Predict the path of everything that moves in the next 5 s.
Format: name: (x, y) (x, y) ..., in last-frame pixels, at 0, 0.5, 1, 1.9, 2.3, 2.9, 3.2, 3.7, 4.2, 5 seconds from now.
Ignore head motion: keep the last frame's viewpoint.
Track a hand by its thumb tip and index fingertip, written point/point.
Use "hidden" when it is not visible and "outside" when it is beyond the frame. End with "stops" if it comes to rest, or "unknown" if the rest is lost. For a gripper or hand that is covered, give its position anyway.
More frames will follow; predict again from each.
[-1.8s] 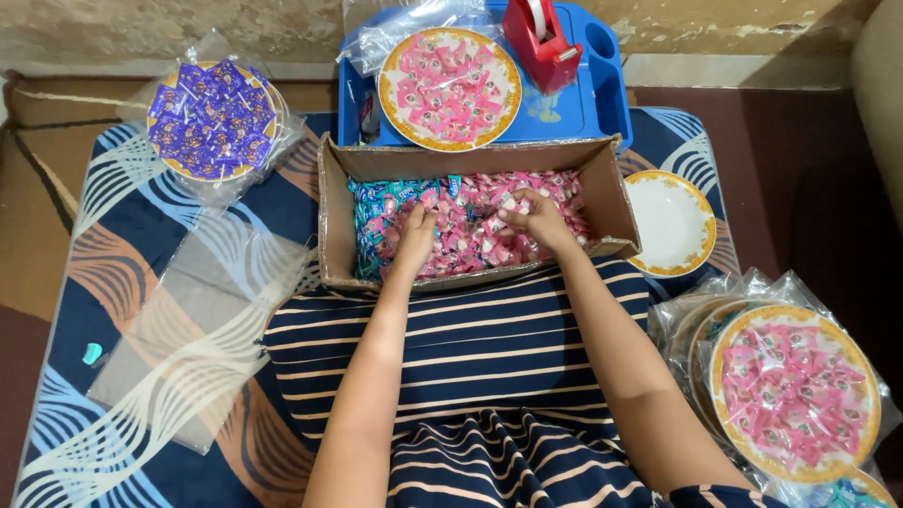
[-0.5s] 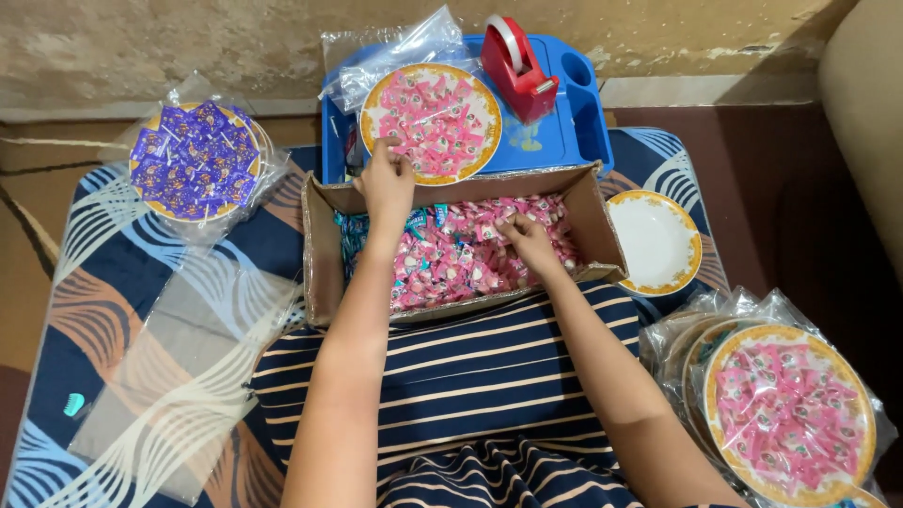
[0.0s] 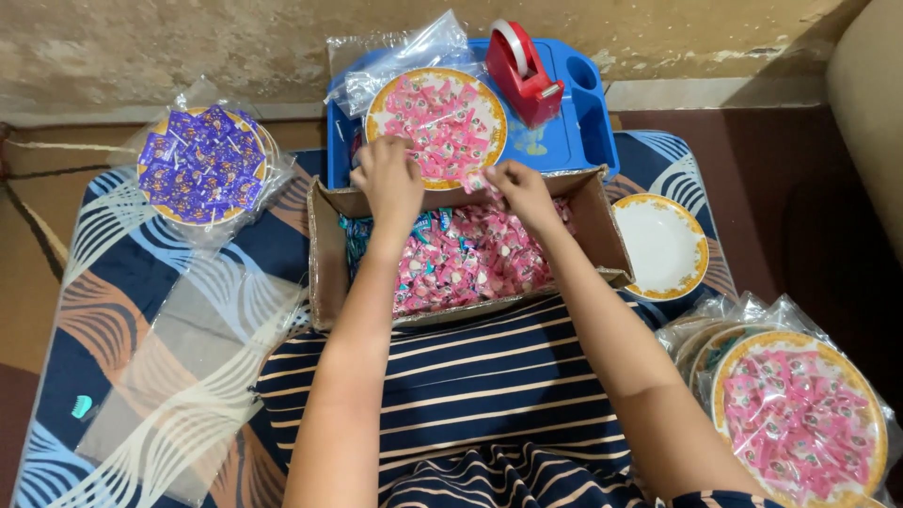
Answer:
pink wrapped candy: (476, 181) (488, 129) (478, 130) hidden hidden hidden hidden hidden hidden hidden
pink wrapped candy: hidden hidden hidden hidden (501, 241) (508, 233) (532, 201) (482, 160) (492, 137) (452, 147)
pink wrapped candy: hidden hidden hidden hidden hidden (418, 249) (416, 248) (414, 235) (401, 144) (399, 149)
left hand: (410, 164)/(413, 153) (449, 176)/(456, 165) (423, 182)/(430, 161) (442, 271)/(444, 259) (422, 251)/(420, 244) (418, 249)/(417, 244) (421, 251)/(418, 248) (416, 237)/(414, 229) (408, 145)/(402, 152) (406, 170)/(405, 153)
right hand: (486, 169)/(490, 183) (493, 141)/(490, 125) (503, 189)/(499, 184) (487, 277)/(475, 257) (493, 255)/(491, 230) (495, 242)/(502, 222) (521, 209)/(529, 189) (469, 169)/(470, 159) (473, 147)/(482, 142) (443, 173)/(446, 151)

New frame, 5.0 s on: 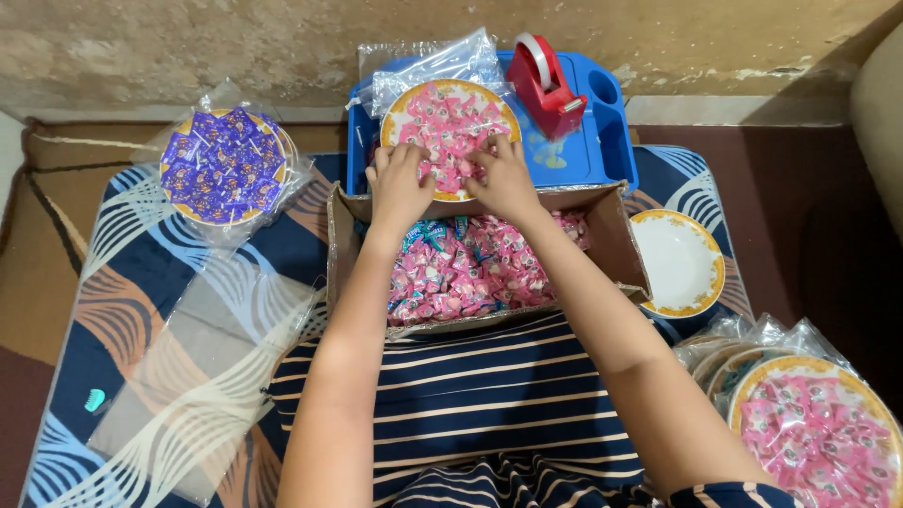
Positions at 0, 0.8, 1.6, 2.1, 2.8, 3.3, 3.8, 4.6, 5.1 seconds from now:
pink wrapped candy: hidden hidden hidden hidden hidden (518, 227) (508, 165) (494, 154) (495, 157)
pink wrapped candy: hidden hidden hidden hidden hidden (444, 257) (441, 250) (427, 241) (424, 201)
left hand: (429, 179)/(428, 162) (421, 159)/(418, 138) (444, 186)/(432, 162) (499, 300)/(506, 281) (452, 263)/(443, 250) (449, 253)/(450, 257) (444, 252)/(443, 247) (431, 246)/(430, 242) (414, 184)/(408, 179)
right hand: (465, 183)/(469, 161) (495, 162)/(495, 145) (499, 135)/(502, 131) (530, 230)/(534, 231) (515, 283)/(506, 272) (527, 223)/(526, 215) (511, 167)/(509, 142) (495, 171)/(484, 145) (482, 190)/(484, 172)

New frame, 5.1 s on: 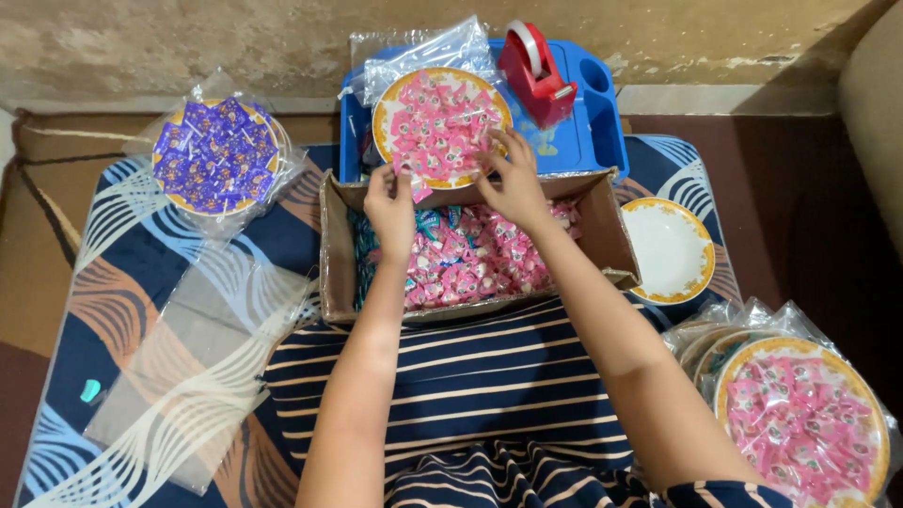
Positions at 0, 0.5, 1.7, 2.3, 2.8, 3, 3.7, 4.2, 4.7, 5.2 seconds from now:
pink wrapped candy: (416, 186) (418, 147) hidden hidden hidden hidden hidden hidden hidden hidden
pink wrapped candy: hidden hidden hidden (436, 243) (429, 165) (426, 159) hidden hidden hidden hidden
left hand: (406, 170)/(400, 164) (435, 154)/(416, 135) (442, 258)/(437, 240) (440, 245)/(441, 232) (439, 170)/(428, 160) (439, 182)/(425, 153) (425, 164)/(424, 164) (430, 159)/(430, 145) (433, 179)/(439, 150) (437, 168)/(428, 137)
right hand: (474, 176)/(476, 157) (477, 164)/(473, 143) (503, 253)/(496, 244) (503, 244)/(498, 241) (505, 240)/(500, 237) (494, 246)/(490, 237) (480, 174)/(478, 162) (474, 162)/(480, 158) (459, 164)/(463, 156) (481, 133)/(477, 114)

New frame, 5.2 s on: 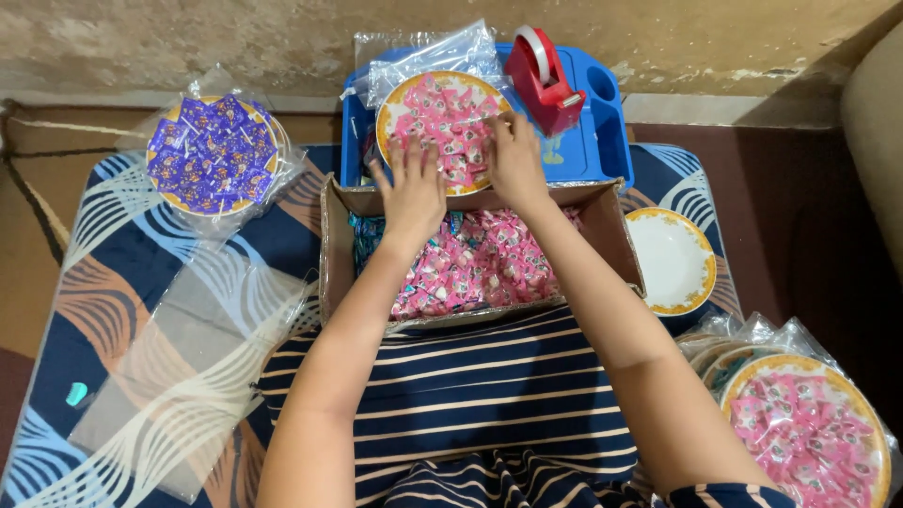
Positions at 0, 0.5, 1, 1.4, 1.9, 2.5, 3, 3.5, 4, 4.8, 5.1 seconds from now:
left hand: (442, 177)/(433, 145) (432, 164)/(419, 132) (451, 171)/(439, 137) (448, 157)/(432, 127) (469, 194)/(457, 162) (473, 309)/(456, 294) (443, 282)/(447, 271) (427, 261)/(426, 249) (426, 252)/(420, 244) (427, 182)/(417, 164) (403, 166)/(412, 141)
right hand: (488, 143)/(484, 123) (455, 159)/(457, 135) (455, 152)/(460, 127) (493, 137)/(482, 129) (466, 175)/(465, 142) (469, 299)/(467, 263) (485, 285)/(484, 261) (509, 256)/(499, 233) (506, 247)/(509, 228) (506, 156)/(511, 130) (503, 160)/(502, 142)

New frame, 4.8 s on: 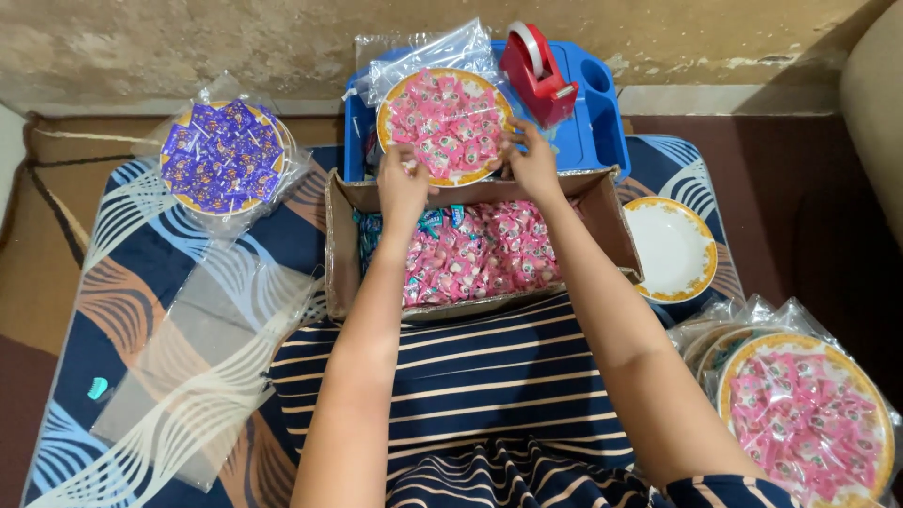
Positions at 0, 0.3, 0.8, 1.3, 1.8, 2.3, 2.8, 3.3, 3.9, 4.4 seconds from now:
pink wrapped candy: hidden hidden hidden hidden hidden (425, 240) (417, 201) (415, 149) hidden hidden
pink wrapped candy: hidden hidden hidden hidden hidden (504, 231) (505, 232) (514, 219) (475, 144) (492, 138)
left hand: (426, 169)/(417, 152) (404, 155)/(412, 131) (404, 173)/(407, 154) (464, 299)/(463, 278) (455, 268)/(446, 243) (434, 246)/(421, 233) (420, 206)/(414, 197) (421, 162)/(418, 146) (442, 184)/(447, 156) (472, 195)/(472, 167)
right hand: (503, 144)/(507, 119) (500, 148)/(498, 130) (512, 170)/(509, 163) (486, 294)/(487, 259) (498, 254)/(491, 241) (503, 230)/(501, 221) (511, 230)/(505, 235) (521, 218)/(514, 221) (489, 143)/(458, 170) (497, 159)/(490, 130)

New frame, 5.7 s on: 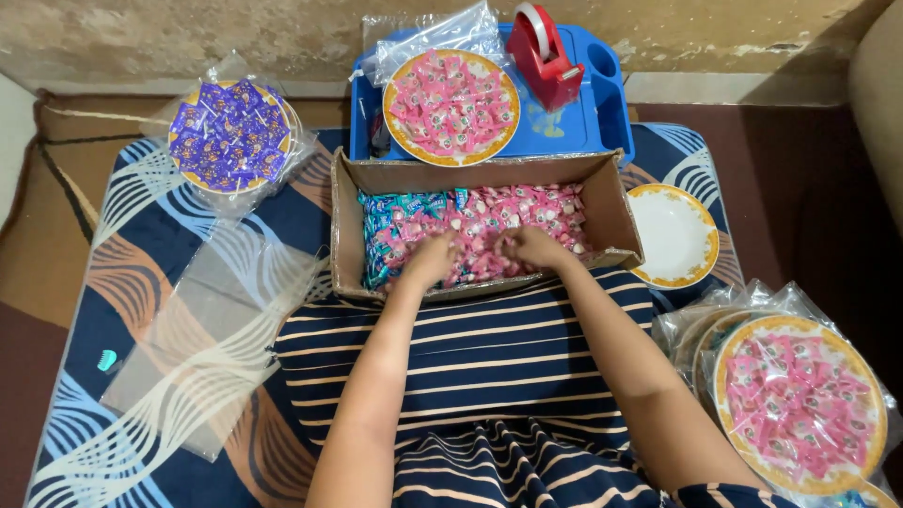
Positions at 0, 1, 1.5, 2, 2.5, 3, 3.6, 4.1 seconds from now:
pink wrapped candy: hidden (509, 132) (494, 102) (494, 113) (488, 118) hidden hidden hidden
left hand: (459, 257)/(462, 243) (429, 210)/(431, 211) (442, 211)/(439, 207) (429, 200)/(429, 200) (433, 133)/(431, 134) (459, 109)/(465, 101) (459, 154)/(456, 134) (445, 156)/(459, 132)
right hand: (505, 253)/(499, 251) (496, 133)/(505, 117) (499, 110)/(488, 92) (500, 122)/(498, 110) (499, 129)/(485, 123) (497, 103)/(492, 96) (487, 115)/(487, 98) (510, 109)/(519, 107)

